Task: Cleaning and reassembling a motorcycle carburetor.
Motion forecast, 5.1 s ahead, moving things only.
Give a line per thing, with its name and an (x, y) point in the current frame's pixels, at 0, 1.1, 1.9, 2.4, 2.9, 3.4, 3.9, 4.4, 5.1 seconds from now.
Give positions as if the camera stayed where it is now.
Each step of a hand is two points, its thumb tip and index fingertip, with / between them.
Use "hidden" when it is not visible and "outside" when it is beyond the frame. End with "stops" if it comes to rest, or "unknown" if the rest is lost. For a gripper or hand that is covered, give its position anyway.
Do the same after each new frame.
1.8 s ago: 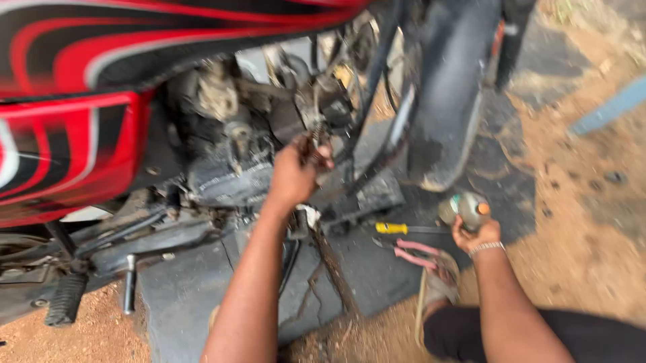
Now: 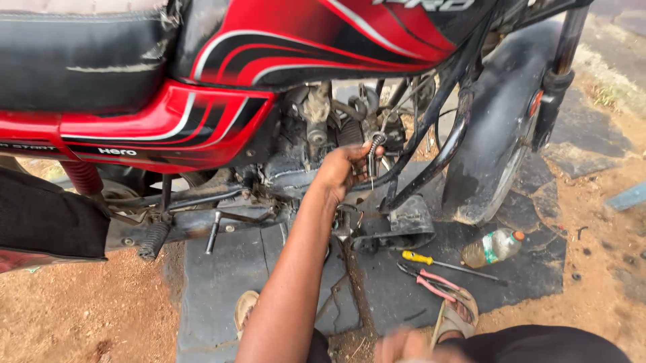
white cleaning rag: hidden (391, 227) (358, 206) (376, 212) (366, 200) (393, 200) (366, 225) (371, 226) (386, 233)
throttle slide with spring and needle on cable: (373, 154) (363, 153) (368, 152) (361, 150) (379, 155) (371, 152) (390, 157) (387, 161) (380, 159)
left hand: (368, 142)/(378, 148) (359, 141)/(371, 148) (362, 156)/(369, 154) (358, 142)/(368, 149) (373, 157)/(381, 159) (368, 146)/(375, 149) (389, 160)/(391, 161) (383, 158)/(391, 161) (379, 151)/(387, 155)

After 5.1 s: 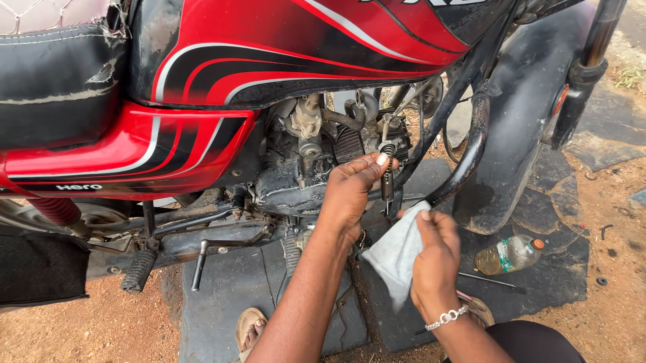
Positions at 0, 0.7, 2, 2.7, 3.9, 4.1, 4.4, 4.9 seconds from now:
white cleaning rag: (396, 254) (381, 245) (381, 261) (375, 288) (408, 247) (431, 243) (388, 255) (394, 309)
left hand: (385, 161)/(395, 164) (390, 164)/(398, 168) (388, 165)/(399, 169) (369, 156)/(382, 162) (360, 269)/(405, 245) (359, 273)/(413, 276) (398, 311)/(417, 281) outside/(405, 357)
right hand: (422, 215)/(413, 215) (394, 201)/(395, 197) (393, 193)/(381, 212) (376, 241)/(369, 255) (412, 230)/(414, 222) (438, 223)/(437, 214) (393, 251)/(393, 252) (383, 291)/(388, 297)

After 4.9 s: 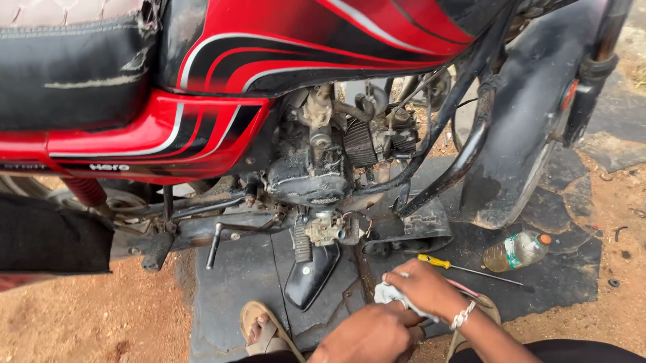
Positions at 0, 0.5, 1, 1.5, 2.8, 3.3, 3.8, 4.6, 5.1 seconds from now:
white cleaning rag: (396, 296) (378, 273) (285, 266) (289, 244) (376, 190) (362, 207) (399, 153) (354, 152) hidden
throttle slide with spring and needle on cable: hidden hidden hidden (381, 144) (406, 180) (405, 183) (410, 178) (406, 171) hidden
left hand: (399, 347)/(403, 341) (394, 303)/(408, 258) (284, 241)/(282, 232) (297, 205)/(288, 208) (384, 160)/(409, 149) (366, 174)/(375, 173) (381, 135)/(398, 143) (345, 174)/(348, 174) unknown
right hand: (385, 280)/(391, 287) (388, 242)/(368, 246) (372, 197)/(368, 191) (374, 146)/(379, 153) (399, 171)/(397, 170) (398, 173)/(397, 174) (401, 171)/(398, 172) (401, 173)/(399, 178) (438, 167)/(448, 171)

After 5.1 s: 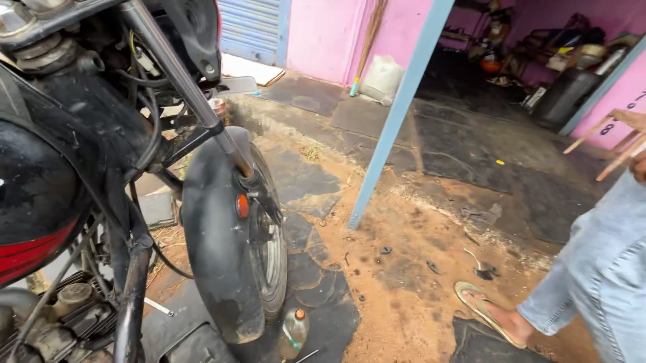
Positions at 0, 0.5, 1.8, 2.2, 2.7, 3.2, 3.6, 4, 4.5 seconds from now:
right hand: (180, 329)/(199, 319) (163, 305)/(177, 285) outside outside outside outside outside outside outside

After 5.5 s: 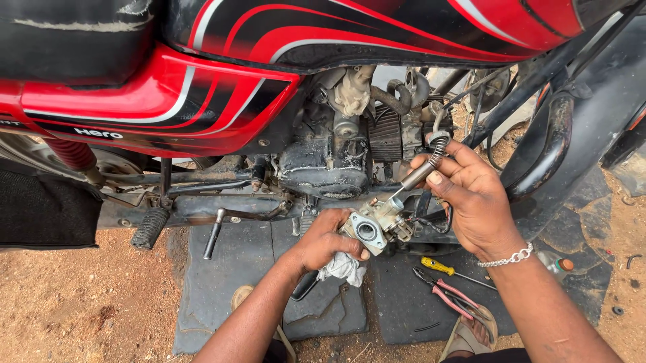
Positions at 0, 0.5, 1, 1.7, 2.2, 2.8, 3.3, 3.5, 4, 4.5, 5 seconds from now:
white cleaning rag: (343, 269) (340, 266) (347, 264) (345, 256) (349, 254) (351, 256) (355, 257) (357, 253) (360, 250) stops
metal carburetor body: (376, 224) (373, 222) (382, 217) (379, 208) (381, 205) (381, 207) (384, 204) (385, 202) stops
left hand: (362, 255)/(368, 239) (357, 252)/(363, 237) (367, 248)/(371, 231) (366, 241)/(364, 221) (370, 239)/(366, 222) (374, 237)/(363, 220) (379, 235)/(369, 222) (379, 233)/(371, 220) (380, 230)/(370, 215) (382, 230)/(372, 213) (381, 230)/(372, 218)
right hand: (431, 177)/(434, 143) (432, 177)/(435, 144) (425, 182)/(438, 132) (428, 178)/(439, 126) (429, 176)/(440, 126) (423, 170)/(432, 134) (421, 171)/(430, 133) (417, 172)/(425, 136) stops

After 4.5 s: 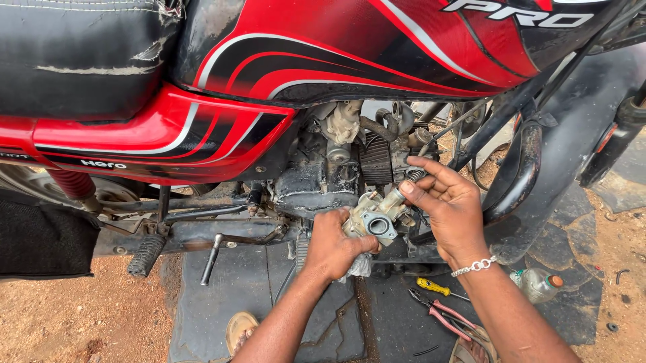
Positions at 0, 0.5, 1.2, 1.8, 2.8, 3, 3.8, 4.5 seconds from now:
white cleaning rag: (358, 266) (356, 266) (363, 265) (355, 261) (335, 263) (338, 264) (343, 261) (351, 260)
left hand: (375, 247)/(365, 230) (374, 246)/(365, 236) (380, 241)/(367, 226) (371, 241)/(362, 229) (347, 235)/(360, 235) (348, 237)/(359, 235) (358, 237)/(363, 233) (368, 238)/(356, 225)
right hand: (403, 189)/(408, 160) (404, 190)/(408, 160) (405, 186)/(411, 160) (409, 188)/(411, 157) (428, 171)/(410, 157) (412, 183)/(407, 157) (402, 190)/(406, 160) (406, 188)/(408, 162)

